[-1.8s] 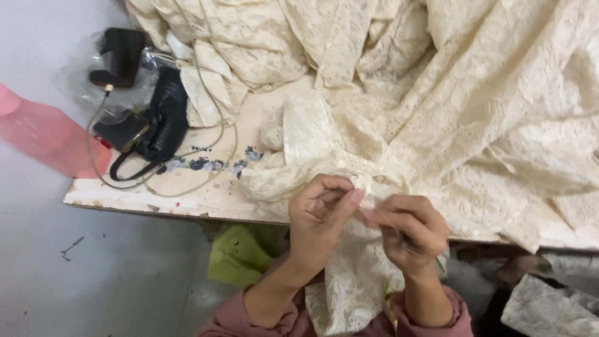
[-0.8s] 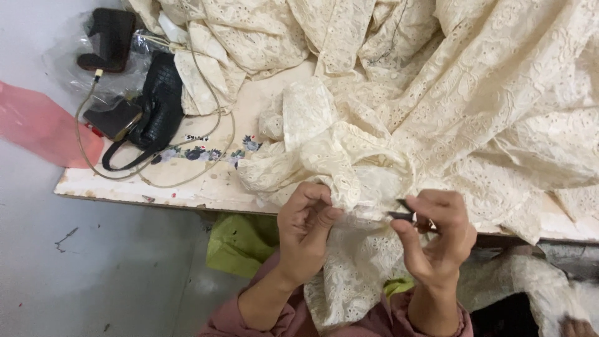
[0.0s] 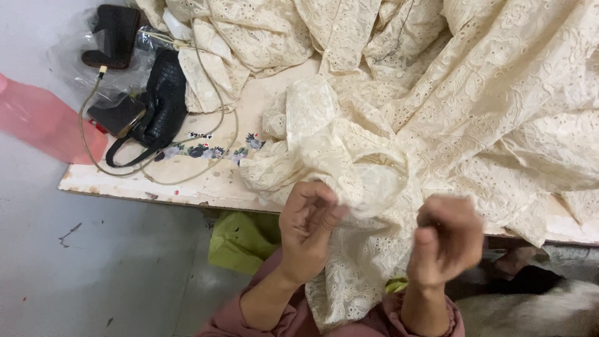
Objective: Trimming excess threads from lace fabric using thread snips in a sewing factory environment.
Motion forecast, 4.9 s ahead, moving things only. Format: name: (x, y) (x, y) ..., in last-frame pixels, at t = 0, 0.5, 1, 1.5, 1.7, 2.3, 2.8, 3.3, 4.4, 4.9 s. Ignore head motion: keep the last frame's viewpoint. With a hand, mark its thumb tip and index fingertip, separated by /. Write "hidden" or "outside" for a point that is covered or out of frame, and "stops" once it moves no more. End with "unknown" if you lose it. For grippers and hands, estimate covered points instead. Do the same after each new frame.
cream lace garment: (363, 173) (357, 176) (350, 179) (357, 178) (357, 179) (355, 176) (351, 175) (349, 175) (348, 175) (356, 179)
black thread snips: (440, 234) (431, 225) (449, 220) (447, 210) (446, 205) (412, 256) (386, 228) (369, 224) (399, 196) (422, 201)
left hand: (346, 209)/(336, 201) (320, 190)/(295, 174) (269, 198)/(279, 171) (292, 191)/(309, 178) (302, 194)/(313, 168) (345, 225)/(321, 167) (328, 221)/(316, 171) (326, 218)/(320, 172) (325, 173)/(314, 148) (365, 241)/(353, 239)
right hand: (426, 231)/(430, 218) (411, 193)/(422, 191) (420, 203)/(423, 191) (438, 204)/(425, 194) (429, 200)/(421, 193) (376, 249)/(386, 230) (373, 226)/(387, 212) (365, 222)/(368, 217) (376, 189)/(375, 183) (379, 205)/(410, 141)

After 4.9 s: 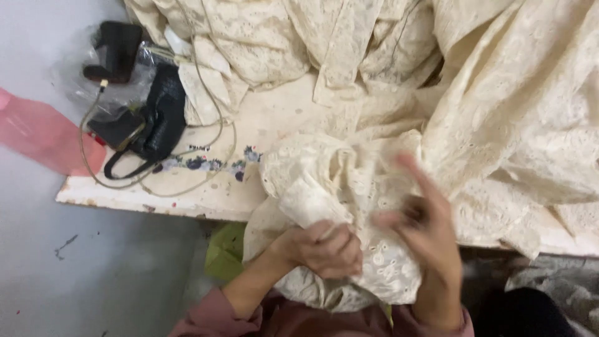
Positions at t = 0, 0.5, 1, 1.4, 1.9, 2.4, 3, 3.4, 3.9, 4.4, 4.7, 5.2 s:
cream lace garment: (351, 192) (373, 199) (372, 194) (373, 200) (376, 193) (381, 176) (386, 190) (384, 188) (365, 188) (361, 177) (346, 177) (353, 177)
black thread snips: (415, 213) (457, 235) (447, 182) (442, 216) (519, 208) (456, 273) (466, 272) (484, 265) (407, 241) (402, 240) (408, 233) (405, 234)
left hand: (360, 254)/(349, 251) (369, 251)/(362, 228) (385, 245)/(393, 253) (403, 176)/(392, 146) (371, 147)/(372, 120) (382, 205)/(388, 210) (411, 239)/(417, 239) (284, 181)/(282, 175) (340, 216)/(370, 234) (328, 225)/(332, 220) (337, 231)/(346, 218) (351, 217)/(371, 238)
right hand: (373, 218)/(402, 155) (426, 225)/(437, 226) (422, 164)/(425, 163) (413, 193)/(429, 176) (497, 159)/(509, 158) (418, 255)/(417, 245) (430, 250)/(429, 244) (465, 225)/(478, 232) (401, 211)/(392, 206) (382, 213)/(399, 194) (398, 203)/(385, 199) (382, 211)/(379, 214)

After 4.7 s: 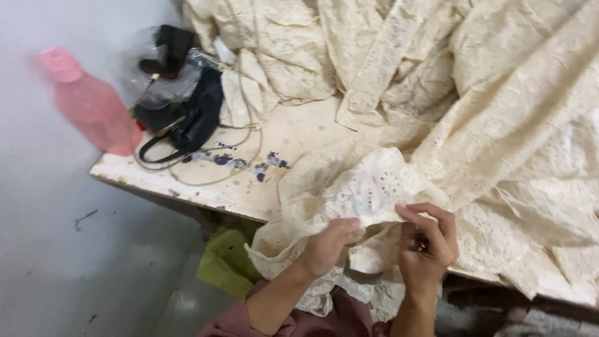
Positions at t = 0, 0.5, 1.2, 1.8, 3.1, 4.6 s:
cream lace garment: (365, 187) (374, 185) (380, 182) (378, 185) stops
black thread snips: (420, 243) (421, 238) (420, 225) (399, 220) (410, 232) (407, 236)
left hand: (350, 237)/(359, 226) (366, 224)/(383, 247) (357, 236)/(367, 238) (352, 233)/(364, 233) (338, 207)/(366, 201) (355, 246)/(354, 226)
right hand: (412, 216)/(402, 209) (402, 215)/(398, 218) (413, 227)/(427, 212) (398, 223)/(403, 215) (385, 207)/(386, 207) (371, 242)/(414, 207)

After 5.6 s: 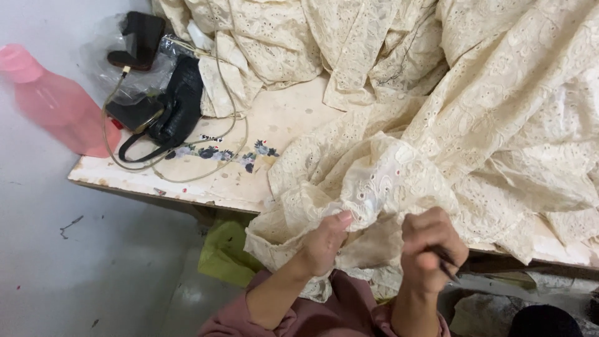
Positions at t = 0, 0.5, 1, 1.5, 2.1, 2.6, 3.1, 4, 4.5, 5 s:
black thread snips: (446, 265) (378, 217) (389, 224) (385, 231) (427, 279) (388, 225) (453, 272) (420, 239) (395, 222) (413, 234)
left hand: (349, 232)/(360, 224) (342, 232)/(352, 218) (349, 232)/(360, 220) (355, 222)/(381, 249) (346, 231)/(349, 237) (344, 252)/(351, 233) (333, 217)/(320, 240) (370, 214)/(383, 217) (373, 223)/(379, 215) (364, 216)/(377, 210)
right hand: (412, 242)/(412, 243) (372, 223)/(384, 211) (384, 227)/(398, 217) (382, 233)/(395, 226) (400, 274)/(399, 258) (385, 230)/(396, 219) (423, 253)/(428, 250) (385, 241)/(438, 218) (392, 226)/(404, 215) (399, 227)/(411, 220)

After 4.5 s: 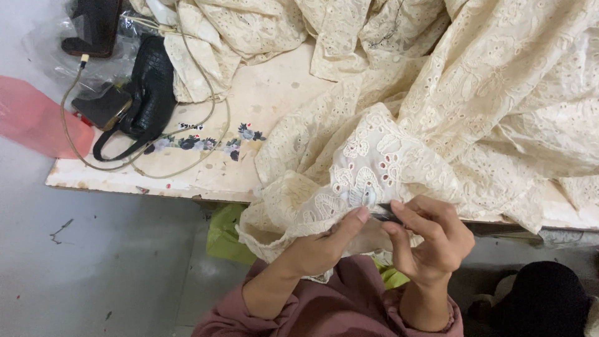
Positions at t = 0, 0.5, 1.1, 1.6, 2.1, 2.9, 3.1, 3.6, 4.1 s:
black thread snips: (388, 214) (410, 226) (410, 231) (437, 204) (403, 210) (440, 216) (400, 250) (407, 243) (454, 270)
left hand: (365, 216)/(373, 203) (355, 209)/(370, 199) (295, 197)/(312, 172) (311, 211)/(315, 189) (347, 247)/(364, 240) (323, 203)/(318, 223) (345, 220)/(353, 217) (355, 227)/(357, 227) (358, 223)/(364, 231)
right hand: (386, 219)/(398, 206) (394, 218)/(408, 209) (381, 202)/(402, 197) (430, 178)/(421, 177) (398, 183)/(389, 183) (418, 182)/(431, 172) (361, 241)/(364, 219) (392, 246)/(387, 216) (425, 240)/(439, 239)

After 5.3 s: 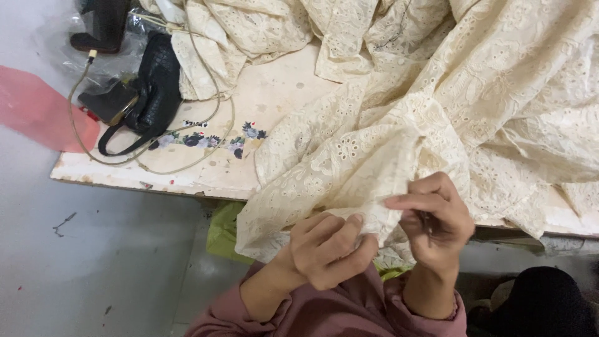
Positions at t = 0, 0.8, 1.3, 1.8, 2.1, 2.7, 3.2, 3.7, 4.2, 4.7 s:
cream lace garment: (367, 159) (369, 163) (366, 162) (365, 162) (371, 163) (367, 169) (371, 168) (365, 175) (365, 176) (372, 173)
black thread snips: (427, 221) (404, 223) (404, 223) (423, 232) (419, 214) (415, 216) (417, 208) (429, 206) (444, 200) (421, 211)
left hand: (363, 232)/(368, 240) (370, 225)/(369, 233) (370, 222)/(369, 237) (375, 225)/(368, 235) (361, 222)/(364, 219) (366, 214)/(365, 208) (373, 221)/(351, 192) (357, 216)/(346, 156) (311, 160)/(310, 200) (362, 193)/(355, 217)
right hand: (408, 214)/(396, 205) (399, 232)/(407, 215) (402, 222)/(408, 219) (411, 244)/(416, 217) (389, 224)/(396, 193) (377, 211)/(380, 205) (372, 204)/(374, 195) (386, 203)/(383, 193) (405, 191)/(399, 192) (371, 191)/(372, 192)

